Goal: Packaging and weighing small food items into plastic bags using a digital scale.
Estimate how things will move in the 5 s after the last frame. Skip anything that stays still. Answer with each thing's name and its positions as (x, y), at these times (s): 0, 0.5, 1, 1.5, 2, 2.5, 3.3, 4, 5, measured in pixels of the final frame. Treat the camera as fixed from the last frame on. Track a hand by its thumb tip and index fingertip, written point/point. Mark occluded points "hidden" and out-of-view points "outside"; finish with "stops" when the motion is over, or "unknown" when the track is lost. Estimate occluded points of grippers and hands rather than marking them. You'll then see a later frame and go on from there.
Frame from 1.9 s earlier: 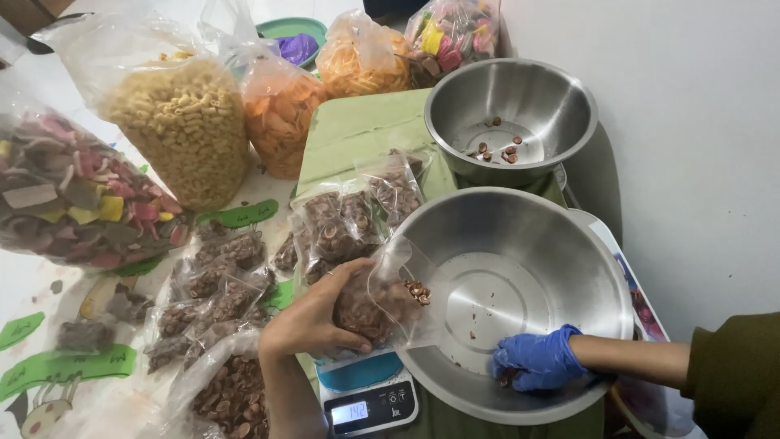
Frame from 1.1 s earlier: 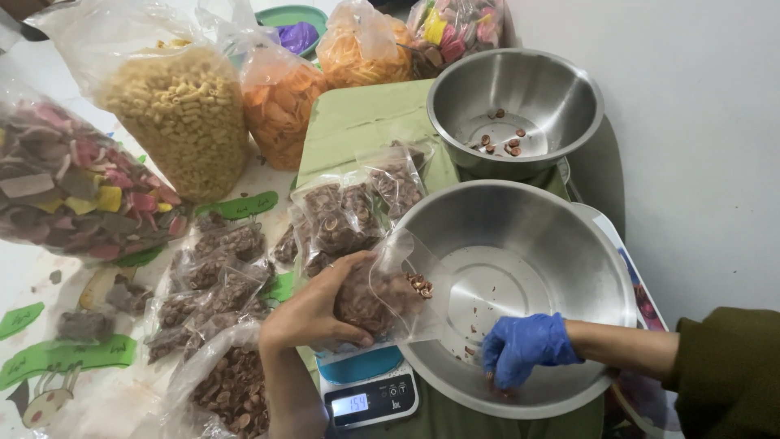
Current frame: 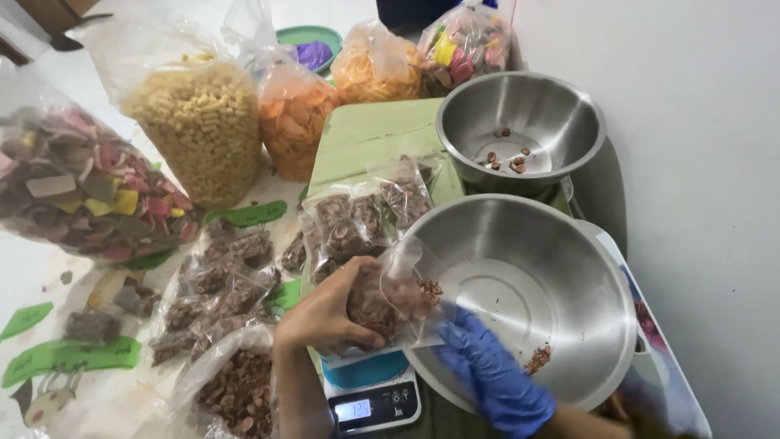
small clear bag of brown snacks: (388, 301) (303, 331) (337, 377) (387, 402) (409, 385) (418, 388) (417, 411) (386, 392) (394, 397)
left hand: (380, 346)/(379, 267) (353, 348)/(284, 322) (352, 400)/(337, 331) (376, 358)/(389, 348) (384, 351)/(394, 332) (386, 352)/(403, 348) (439, 381)/(438, 405) (383, 333)/(386, 343) (391, 335)/(393, 346)
right hand: (441, 324)/(429, 302) (340, 342)/(318, 307) (389, 334)/(359, 329) (395, 391)/(398, 363) (432, 356)/(439, 358) (447, 353)/(451, 341) (426, 406)/(425, 383) (388, 348)/(404, 358) (387, 346)/(396, 352)

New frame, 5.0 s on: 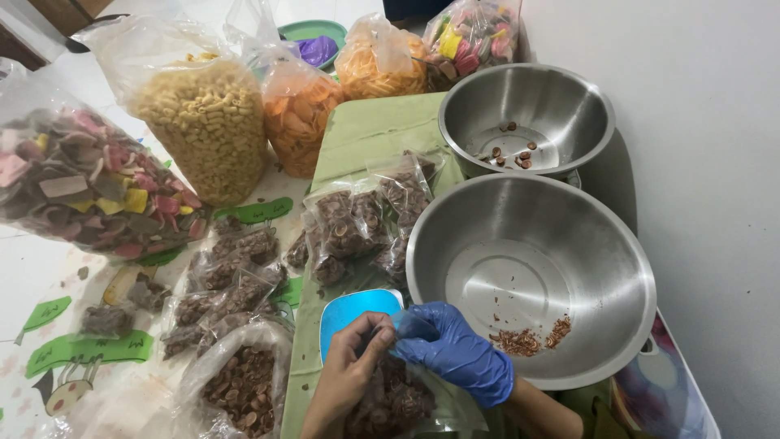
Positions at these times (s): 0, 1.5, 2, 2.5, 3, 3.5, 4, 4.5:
small clear bag of brown snacks: (392, 390) (377, 383) (375, 391) (372, 393) (368, 395) (368, 394) (366, 397) (363, 401)
left hand: (390, 329)/(393, 339) (376, 327)/(382, 333) (387, 344)/(388, 347) (377, 342)/(383, 347) (376, 348)/(380, 351) (369, 346)/(378, 354) (386, 366)/(385, 360) (384, 366)/(384, 363)
right hand: (385, 340)/(394, 346) (400, 352)/(396, 346) (398, 356)/(395, 352) (401, 362)/(398, 364) (395, 357)/(391, 362) (406, 369)/(397, 366) (395, 365)/(387, 365) (388, 369)/(383, 366)

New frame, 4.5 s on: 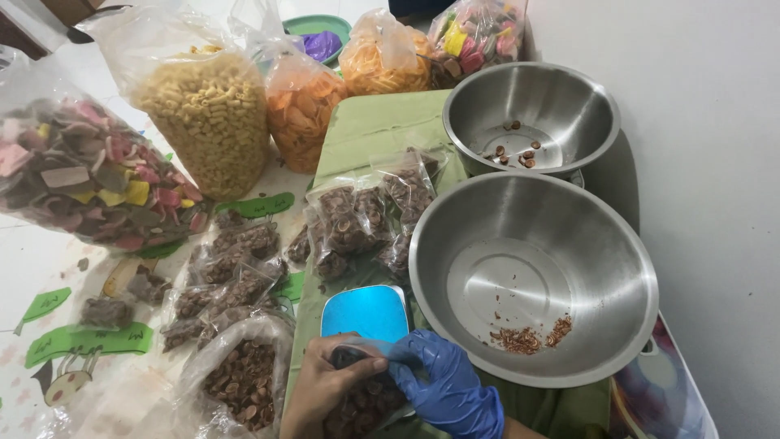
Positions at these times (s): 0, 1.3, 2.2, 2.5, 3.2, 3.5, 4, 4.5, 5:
left hand: (387, 362)/(387, 359) (364, 357)/(366, 361) (355, 362)/(356, 366) (358, 360)/(359, 363) (365, 364)/(364, 367) (367, 363)/(366, 369) (365, 365)/(368, 365) stops
right hand: (391, 365)/(386, 362) (414, 379)/(409, 384) (427, 398)/(429, 403) (426, 388)/(425, 401) (427, 395)/(419, 394) (427, 392)/(421, 396) (418, 383)/(421, 401) (412, 383)/(409, 387) (411, 382)/(413, 380)

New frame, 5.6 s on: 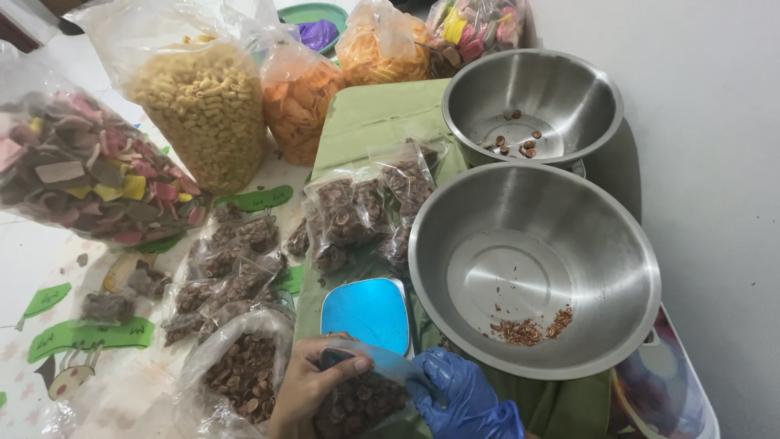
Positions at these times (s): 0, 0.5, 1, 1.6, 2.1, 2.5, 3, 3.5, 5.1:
small clear bag of brown snacks: (362, 394) (362, 394) (361, 392) (360, 390) (360, 396) (361, 398) (362, 401) (358, 391) (212, 301)
left hand: (367, 361)/(371, 361) (369, 361)/(371, 360) (368, 358)/(371, 359) (369, 359)/(369, 358) (374, 367)/(371, 360) (377, 367)/(373, 360) (378, 371)/(376, 361) (369, 364)/(369, 360) (98, 312)/(129, 320)
right hand: (410, 377)/(408, 375) (412, 374)/(403, 369) (412, 377)/(401, 368) (405, 369)/(401, 358) (400, 370)/(394, 359) (392, 369)/(386, 364) (390, 371)/(382, 367) (412, 376)/(407, 363) unknown

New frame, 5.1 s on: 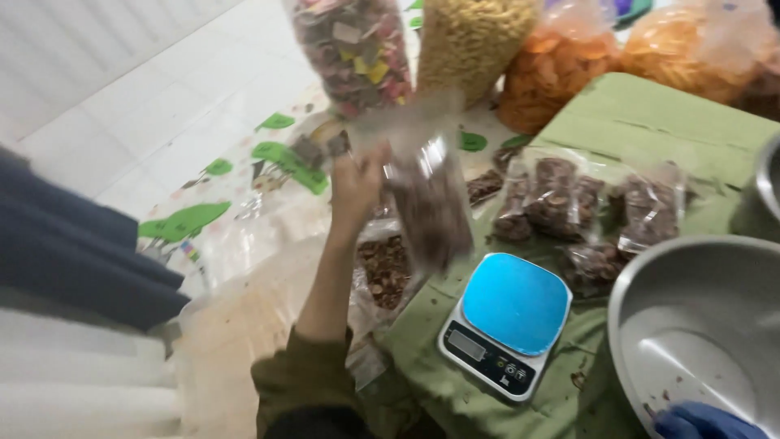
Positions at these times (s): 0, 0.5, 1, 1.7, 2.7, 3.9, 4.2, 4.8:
small clear bag of brown snacks: (427, 195) (337, 184) (342, 189) stops
large open bag of brown snacks: (383, 268) (383, 268) (383, 268) (383, 268) (379, 251) (499, 263) (514, 290) (526, 295)
left hand: (388, 152)/(395, 172) (314, 155)/(320, 160) (348, 170)/(353, 157) (382, 291)/(319, 273) (353, 265)/(337, 257) (443, 357)/(454, 353) (428, 357)/(458, 368) (454, 378)/(491, 385)

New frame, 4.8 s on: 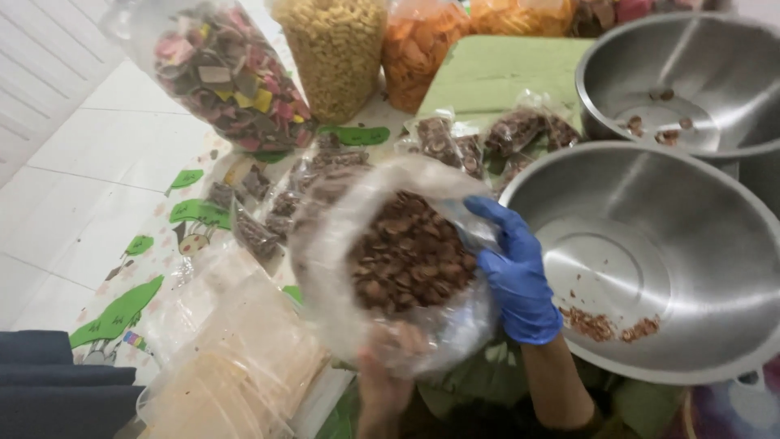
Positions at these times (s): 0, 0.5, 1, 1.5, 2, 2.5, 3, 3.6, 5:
large open bag of brown snacks: (400, 259) (362, 244) (365, 248) (359, 259) (371, 268) (394, 280) (407, 284) (406, 276) (407, 262)
digital scale with blue top: (440, 284) (440, 284) (440, 284) (483, 241) (498, 176) (494, 169) stops
left hand: (362, 351)/(394, 344) (286, 328)/(308, 323) (292, 328)/(321, 325) (290, 329)/(313, 327) (306, 342)/(336, 352) (338, 367)/(364, 375) (313, 377)/(300, 345) (371, 351)/(350, 301) (394, 314)/(357, 287)
right hand: (476, 255)/(474, 204) (506, 342)/(496, 326) (509, 300)/(528, 277) (503, 273)/(510, 257) (504, 200)/(517, 191) (536, 272)/(478, 241) (482, 308)/(496, 259) (479, 317)/(501, 257) (417, 304)/(408, 234)

